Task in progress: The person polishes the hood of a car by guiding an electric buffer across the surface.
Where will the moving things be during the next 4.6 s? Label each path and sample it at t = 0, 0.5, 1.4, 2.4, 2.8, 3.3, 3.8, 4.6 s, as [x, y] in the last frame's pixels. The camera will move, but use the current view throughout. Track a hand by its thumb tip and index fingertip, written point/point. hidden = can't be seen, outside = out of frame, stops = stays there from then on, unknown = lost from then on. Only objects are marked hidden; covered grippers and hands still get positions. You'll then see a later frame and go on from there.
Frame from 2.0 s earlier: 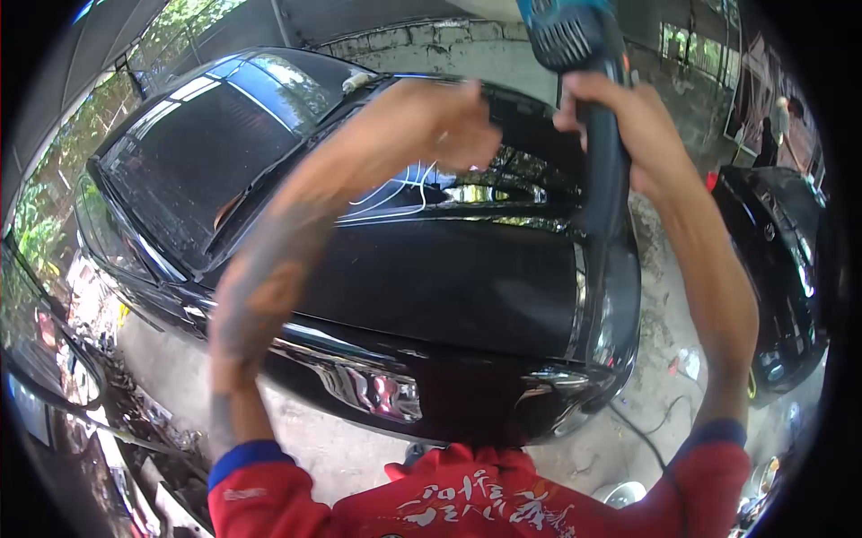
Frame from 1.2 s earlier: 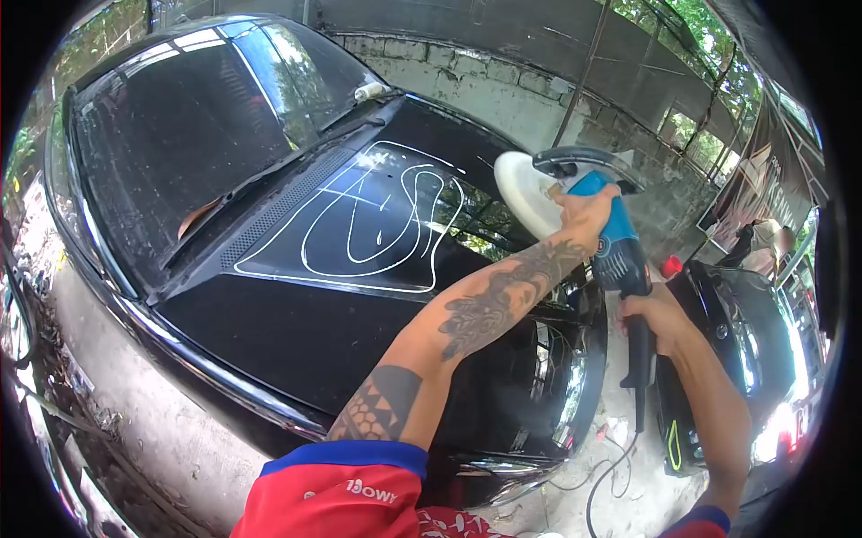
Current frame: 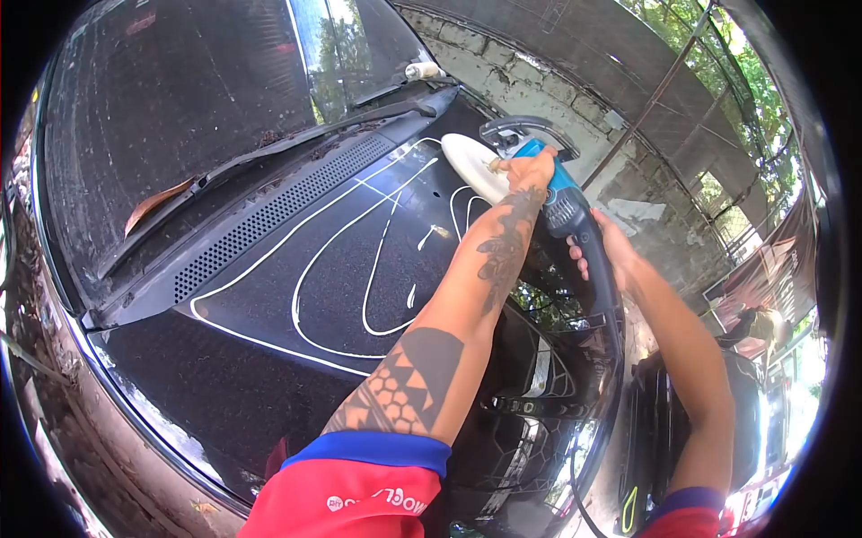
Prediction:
teal and black electric buffer with white pad: [552, 191] [516, 153] [531, 198] [586, 237] [542, 185] [512, 192] [578, 262] [590, 271]
left hand: [552, 154]/[498, 172] [510, 115]/[465, 145] [503, 137]/[442, 187] [585, 192]/[535, 214] [533, 141]/[486, 170] [484, 129]/[429, 186] [561, 195]/[507, 229] [585, 221]/[546, 234]
right hand: [594, 207]/[573, 241] [565, 157]/[552, 200] [597, 206]/[582, 263] [627, 261]/[606, 294] [589, 200]/[572, 241] [583, 195]/[572, 255] [634, 278]/[611, 323] [629, 306]/[604, 337]

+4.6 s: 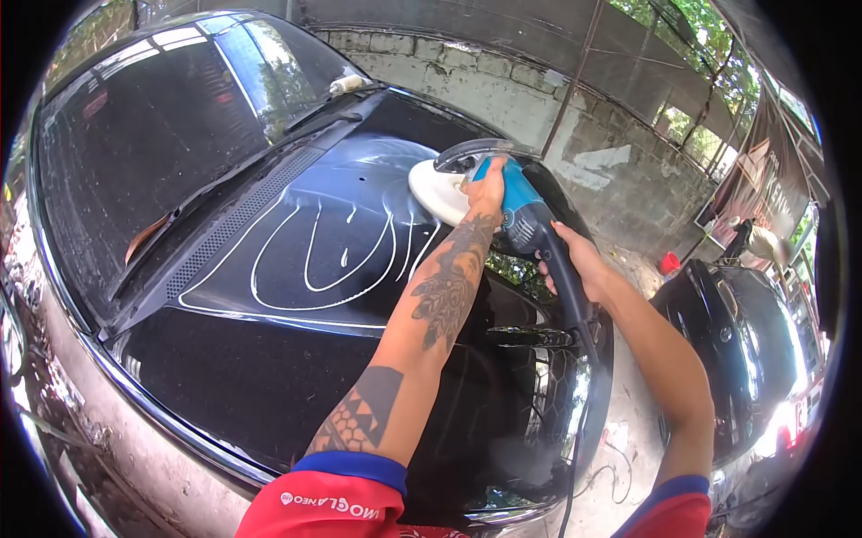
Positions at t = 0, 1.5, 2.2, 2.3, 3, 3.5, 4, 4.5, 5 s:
teal and black electric buffer with white pad: [515, 202] [511, 209] [502, 200] [525, 219] [508, 208] [488, 191] [519, 207] [473, 174] [386, 151]
left hand: [499, 161]/[475, 187] [504, 153]/[502, 174] [493, 163]/[486, 181] [539, 235]/[525, 225] outside [476, 169]/[469, 198] [511, 160]/[489, 190] [458, 130]/[415, 175] [352, 107]/[356, 154]
right hand: [555, 219]/[541, 255] [526, 234]/[508, 257] [519, 249]/[535, 226] [518, 245]/[531, 221] [537, 246]/[546, 226] [523, 247]/[533, 221] [549, 264]/[555, 240] [530, 209]/[530, 191] [460, 170]/[449, 149]

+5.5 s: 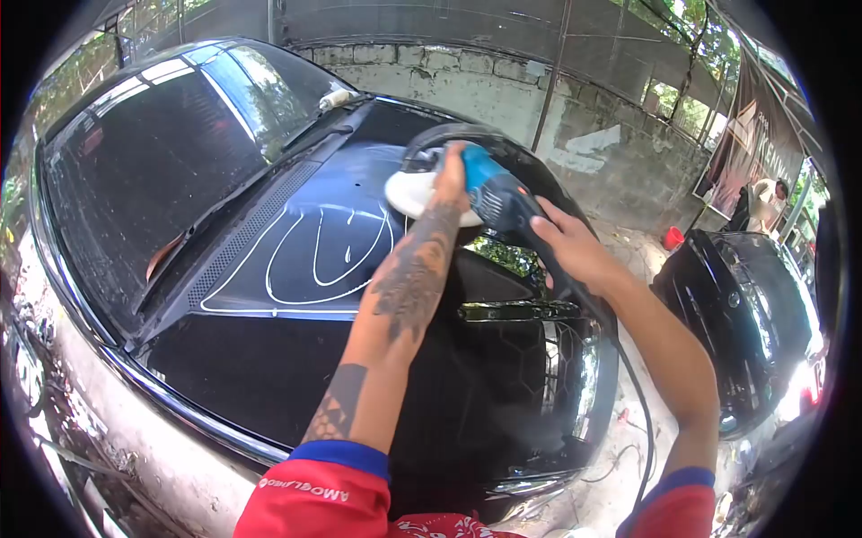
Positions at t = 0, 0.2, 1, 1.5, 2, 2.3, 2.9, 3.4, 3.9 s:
teal and black electric buffer with white pad: [485, 186] [526, 202] [432, 170] [388, 167] [445, 176] [497, 196] [566, 219] [526, 197] [466, 173]
left hand: [455, 144]/[475, 153] [509, 157]/[525, 172] unknown
right hand: [534, 219]/[527, 211] [563, 222]/[543, 242] [427, 177]/[400, 203] [383, 175]/[354, 200] [433, 182]/[428, 198] [516, 219]/[518, 196] [583, 243]/[589, 226] [540, 222]/[550, 203] [472, 196]/[485, 177]

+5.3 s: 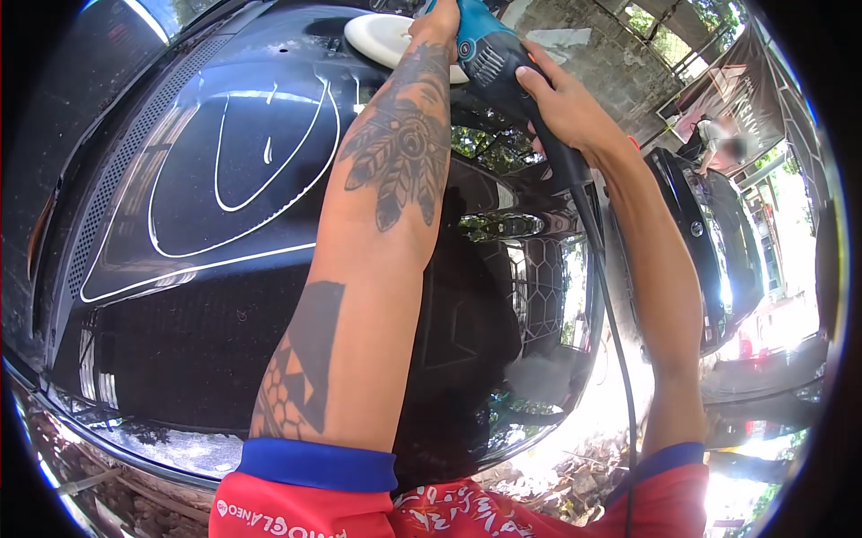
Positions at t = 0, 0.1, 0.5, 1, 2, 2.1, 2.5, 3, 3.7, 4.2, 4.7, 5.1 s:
teal and black electric buffer with white pad: [482, 43] [488, 47] [519, 67] [548, 87] [588, 115] [580, 104] [514, 49] [426, 8] [472, 22] [545, 69] [540, 73] [480, 36]
left hand: outside/[467, 5] outside/[475, 5] [494, 7]/[507, 19] [529, 26]/[517, 50] [575, 71]/[550, 89] [566, 61]/[542, 76] [503, 6]/[488, 27] outside outside [515, 23]/[494, 44] [520, 30]/[498, 52] outside/[451, 12]
right hand: [518, 74]/[522, 51] [525, 78]/[529, 55] [553, 97]/[556, 74] [581, 121]/[582, 98] [622, 150]/[621, 134] [615, 137]/[613, 121] [553, 72]/[556, 58] [466, 10]/[460, 8] [532, 21]/[517, 8] [589, 104]/[586, 82] [579, 107]/[580, 87] [518, 58]/[520, 42]

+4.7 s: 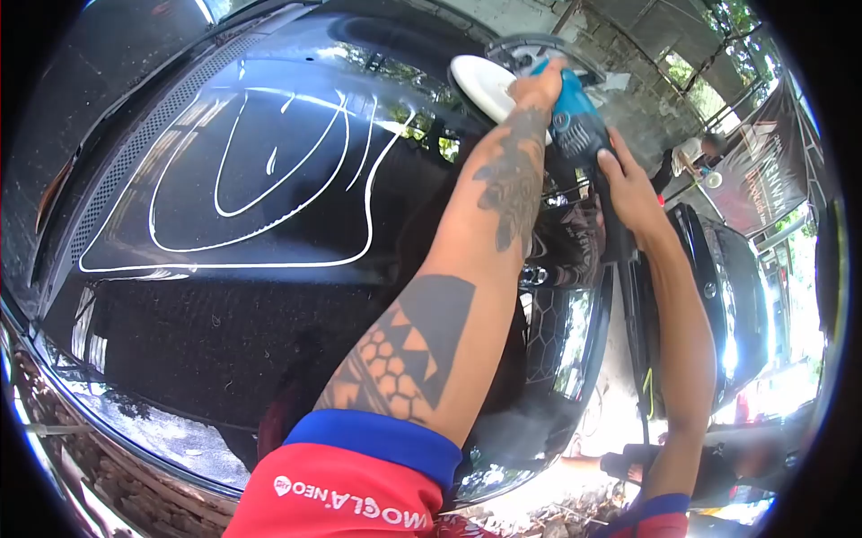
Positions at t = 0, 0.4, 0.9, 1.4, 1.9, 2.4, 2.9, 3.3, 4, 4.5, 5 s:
teal and black electric buffer with white pad: [568, 114] [510, 69] [433, 40] [447, 40] [480, 53] [514, 72] [555, 103] [584, 126] [483, 58] [420, 28] [502, 59]
left hand: [554, 67]/[530, 88] [494, 20]/[487, 41] outside outside outside/[480, 8] [495, 17]/[501, 37] [544, 50]/[535, 71] [583, 75]/[579, 94] [325, 125]/[303, 87] [249, 119]/[224, 84] [335, 95]/[338, 51]
right hand: [602, 154]/[607, 133] [542, 95]/[548, 78] [459, 53]/[473, 37] [475, 60]/[487, 40] [516, 81]/[524, 60] [548, 105]/[554, 83] [592, 140]/[597, 118] [595, 170]/[614, 136] [422, 123]/[485, 71] [358, 106]/[427, 51] [439, 128]/[495, 94]

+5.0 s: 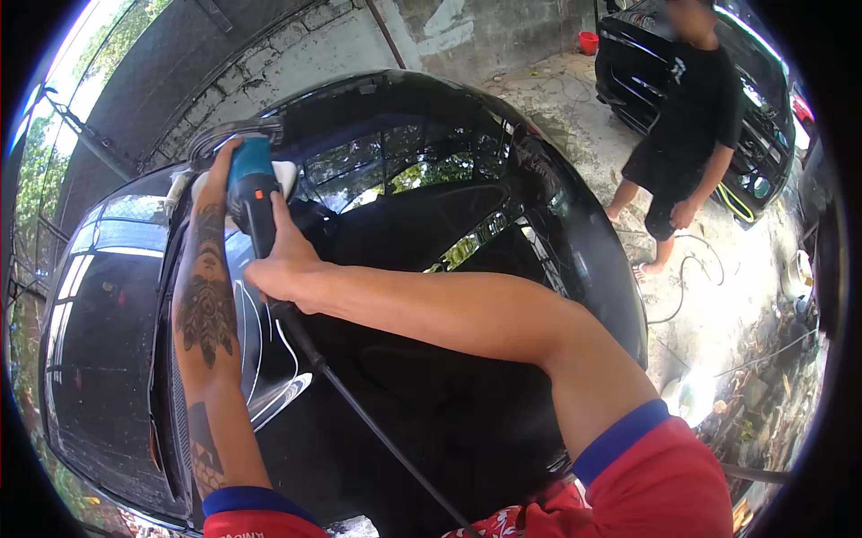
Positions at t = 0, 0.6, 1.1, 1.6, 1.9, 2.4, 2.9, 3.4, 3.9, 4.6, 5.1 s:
teal and black electric buffer with white pad: [256, 184] [340, 131] [381, 120] [349, 140] [275, 182] [225, 226] [292, 186] [347, 169] [325, 204] [239, 247] [273, 194]
left hand: [214, 312]/[195, 290] [325, 85]/[328, 102] [372, 75]/[372, 96] [340, 87]/[350, 106] [260, 131]/[274, 145] [209, 184]/[222, 198] [255, 181]/[261, 197] [301, 178]/[299, 193] [285, 180]/[292, 197] [236, 183]/[249, 203] [265, 141]/[277, 166]
right hand: [261, 277]/[285, 199] [340, 224]/[374, 154] [372, 215]/[411, 147] [340, 246]/[381, 168] [281, 285]/[308, 204] [239, 335]/[259, 243] [273, 318]/[324, 223] [319, 306]/[376, 215] [309, 350]/[358, 252] [266, 374]/[280, 276] [276, 316]/[307, 225]

